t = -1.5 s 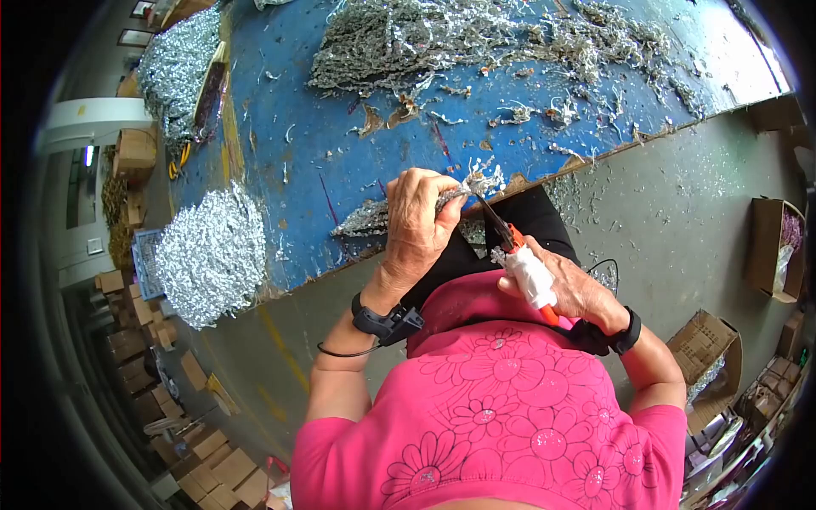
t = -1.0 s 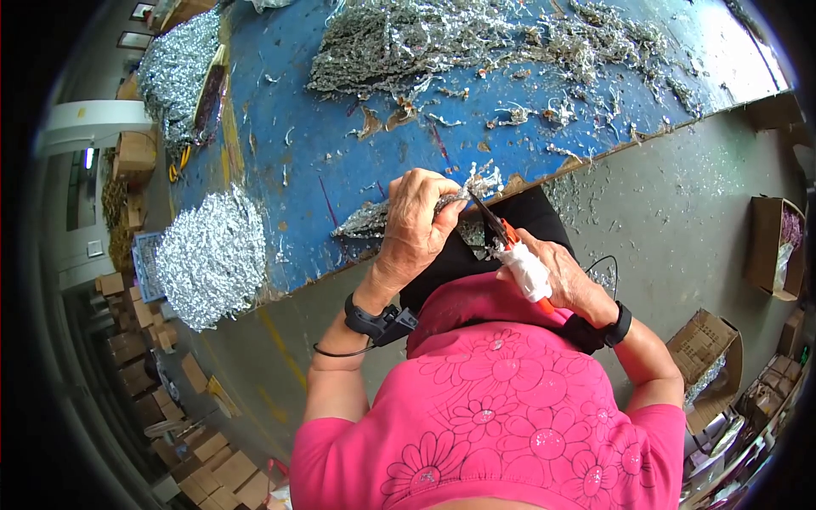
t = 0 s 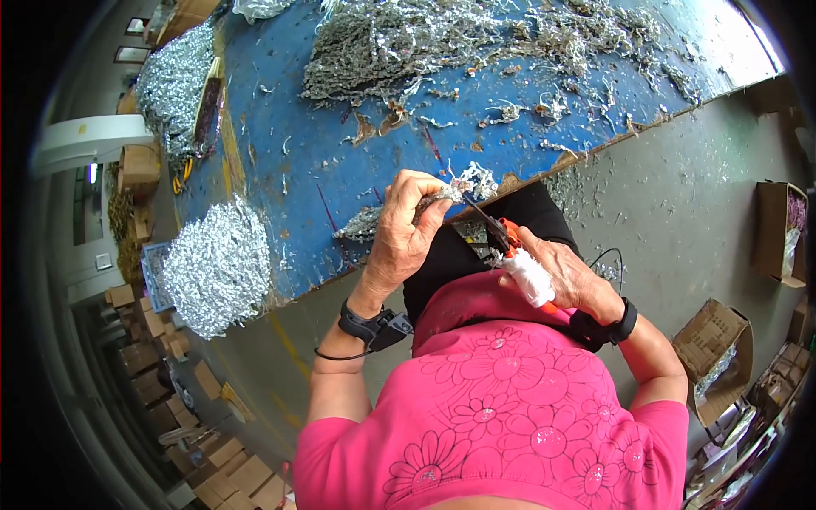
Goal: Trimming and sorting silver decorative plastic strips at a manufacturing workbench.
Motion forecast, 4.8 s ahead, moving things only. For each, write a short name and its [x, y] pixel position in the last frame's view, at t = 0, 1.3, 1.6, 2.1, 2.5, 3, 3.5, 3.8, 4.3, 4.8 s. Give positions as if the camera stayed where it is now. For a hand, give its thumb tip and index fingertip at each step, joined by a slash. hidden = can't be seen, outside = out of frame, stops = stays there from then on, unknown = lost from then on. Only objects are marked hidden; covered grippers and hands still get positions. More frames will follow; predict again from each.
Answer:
orange-handled scissors with white wrap: [505, 237] [515, 224] [507, 229] [521, 217] [504, 230] stops
left hand: [448, 204]/[441, 194] [451, 207]/[446, 196] [452, 208]/[448, 197] [435, 191]/[438, 181] [426, 186]/[426, 168] [431, 194]/[427, 173] [438, 198]/[430, 175] stops
right hand: [500, 285]/[506, 224] [509, 263]/[511, 203] [504, 258]/[505, 209] [507, 255]/[512, 233] [490, 279]/[499, 211] [495, 272]/[504, 204] [502, 257]/[509, 210] [503, 257]/[512, 214] [508, 251]/[508, 214] [501, 262]/[499, 212]

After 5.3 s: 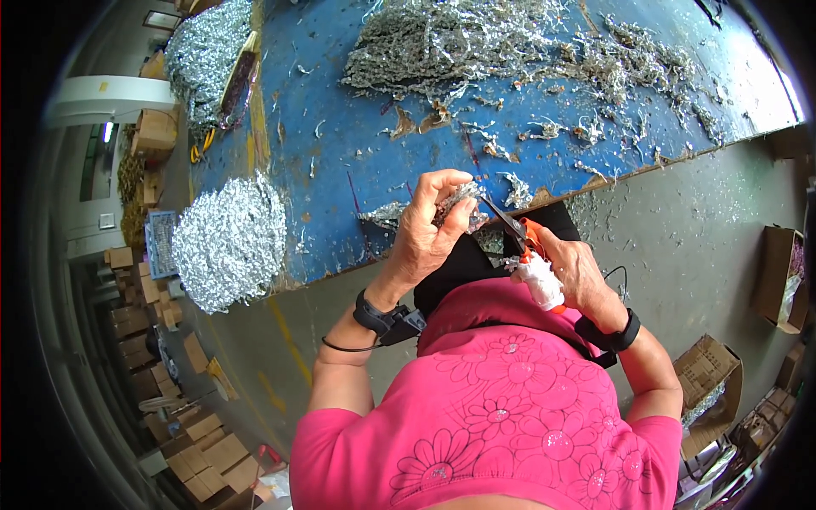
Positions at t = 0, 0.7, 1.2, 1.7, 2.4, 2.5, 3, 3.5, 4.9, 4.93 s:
orange-handled scissors with white wrap: [525, 238] [522, 247] [520, 245] [552, 228] [546, 203] [539, 200] [554, 213] [521, 232] [558, 238] [558, 239]
bundle of twisted silver strips: [422, 207] [416, 206] [417, 206] [424, 207] [444, 215] [443, 215] [416, 205] [413, 207] [396, 199] [396, 201]
left hand: [470, 205]/[464, 180] [456, 187]/[446, 164] [460, 191]/[449, 168] [465, 196]/[452, 166] [484, 216]/[472, 184] [488, 218]/[476, 185] [455, 188]/[438, 164] [457, 191]/[441, 166] [448, 185]/[448, 169] [446, 185]/[445, 167]
right hand: [521, 268]/[526, 219] [513, 291]/[521, 231] [512, 280]/[520, 239] [516, 273]/[522, 219] [532, 200]/[525, 183] [519, 206]/[512, 188] [526, 232]/[521, 201] [506, 260]/[531, 216] [542, 269]/[542, 236] [543, 269]/[543, 237]

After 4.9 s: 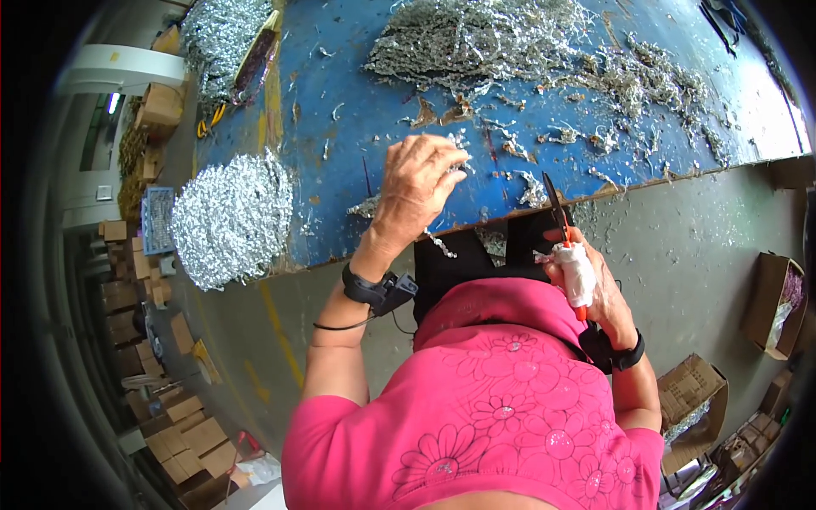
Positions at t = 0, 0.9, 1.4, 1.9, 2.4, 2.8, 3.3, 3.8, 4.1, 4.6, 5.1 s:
orange-handled scissors with white wrap: [567, 237] [633, 138] [630, 120] stops
bundle of twisted silver strips: [411, 185] [408, 177] [403, 175] [475, 192] [446, 174] [442, 161] [441, 168] [438, 191] [453, 184] [444, 199] [441, 201]
left hand: [462, 174]/[464, 156] [392, 191]/[383, 173] [397, 181]/[394, 158] [438, 201]/[451, 181] [349, 141]/[362, 117] [332, 128]/[345, 110] [332, 134]/[344, 122] [374, 214]/[372, 207] [377, 212]/[375, 209] [363, 218]/[364, 213] [356, 222]/[358, 209]
right hand: [549, 267]/[550, 235] [628, 152]/[639, 113] [568, 155]/[580, 79] [458, 226]/[445, 213] [511, 211]/[489, 215] [519, 149]/[479, 192] [516, 163]/[480, 209] [503, 183]/[486, 164] [520, 175]/[500, 150] [514, 192]/[494, 162] [565, 197]/[562, 178]

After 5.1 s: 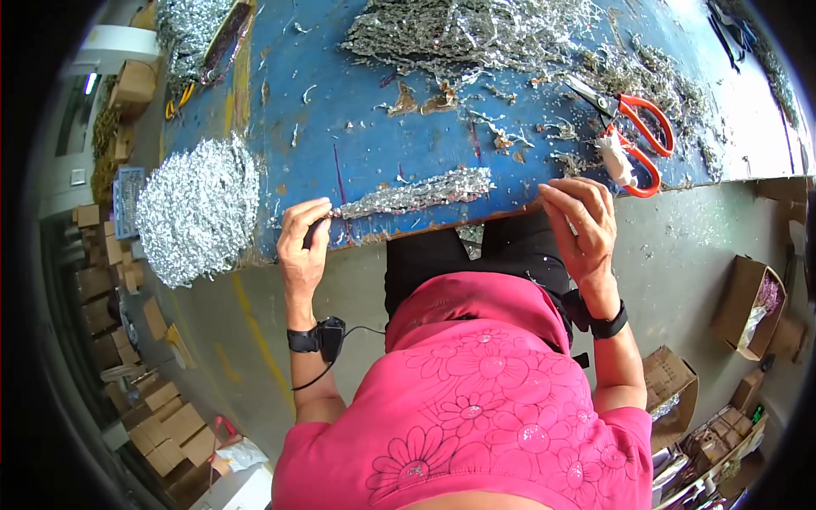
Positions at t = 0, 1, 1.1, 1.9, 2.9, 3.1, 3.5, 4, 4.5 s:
orange-handled scissors with white wrap: [621, 129] [649, 130] [660, 131] [532, 230] [648, 147] [644, 130] stops
bundle of twisted silver strips: [414, 196] [406, 196] [405, 195] [402, 192] [413, 188] [425, 185] [323, 327] [159, 260] [152, 237]
left hand: [325, 220]/[327, 207] [464, 174]/[461, 164] [463, 172]/[460, 162] [473, 188]/[475, 175] [333, 223]/[324, 196] [338, 217]/[335, 206] [248, 314]/[245, 304] [125, 238]/[126, 232] [146, 167]/[138, 161]
right hand: [548, 204]/[547, 186] [656, 158]/[665, 131] [657, 164]/[669, 136] [523, 260]/[547, 199] [652, 165]/[664, 130] [653, 143]/[661, 113] [480, 167]/[477, 124] [533, 200]/[533, 178] [511, 142]/[512, 108]

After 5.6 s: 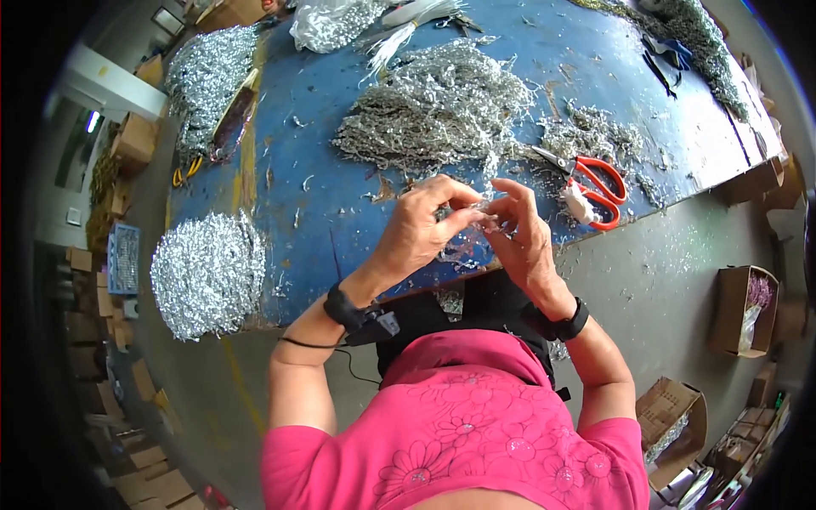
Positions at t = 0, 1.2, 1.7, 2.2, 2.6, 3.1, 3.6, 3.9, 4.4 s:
bundle of twisted silver strips: [488, 217] [519, 248] [524, 267] [416, 313] [398, 301] [425, 287] [412, 259] [409, 257] [429, 261]
left hand: [477, 216]/[476, 195] [485, 304]/[484, 276] [445, 282]/[450, 270] [361, 319]/[353, 297] [364, 291]/[357, 277] [356, 277]/[358, 266] [345, 279]/[344, 272] [343, 277]/[342, 271] [365, 304]/[359, 293]
right hand: [487, 225]/[492, 194] [545, 217]/[491, 200] [606, 246]/[598, 220] [524, 284]/[531, 263] [494, 282]/[496, 247] [460, 317]/[449, 305] [483, 251]/[458, 234] [475, 250]/[458, 234] [498, 213]/[492, 201]

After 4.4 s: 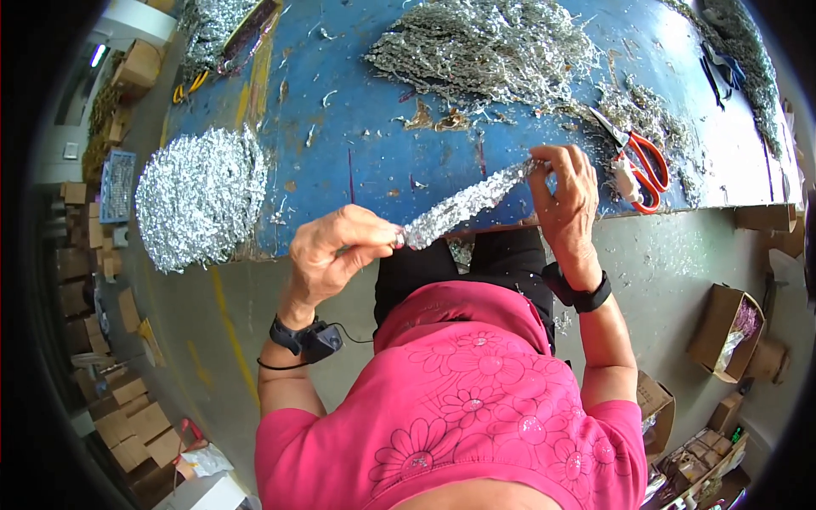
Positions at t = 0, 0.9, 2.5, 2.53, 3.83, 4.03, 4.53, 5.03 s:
bundle of twisted silver strips: [465, 204] [474, 180] [429, 196] [430, 198] [434, 208] [433, 209] [425, 210] [424, 211]
left hand: [385, 243]/[381, 230] [394, 217]/[384, 205] [348, 210]/[347, 204] [348, 211]/[347, 204] [344, 222]/[343, 218] [345, 224]/[344, 221] [333, 223]/[334, 219] [320, 220]/[324, 208]
right hand: [543, 167]/[539, 152] [564, 164]/[564, 147] [500, 204]/[480, 174] [501, 203]/[484, 175] [509, 211]/[504, 189] [510, 210]/[506, 189] [595, 181]/[606, 156] [637, 182]/[645, 155]

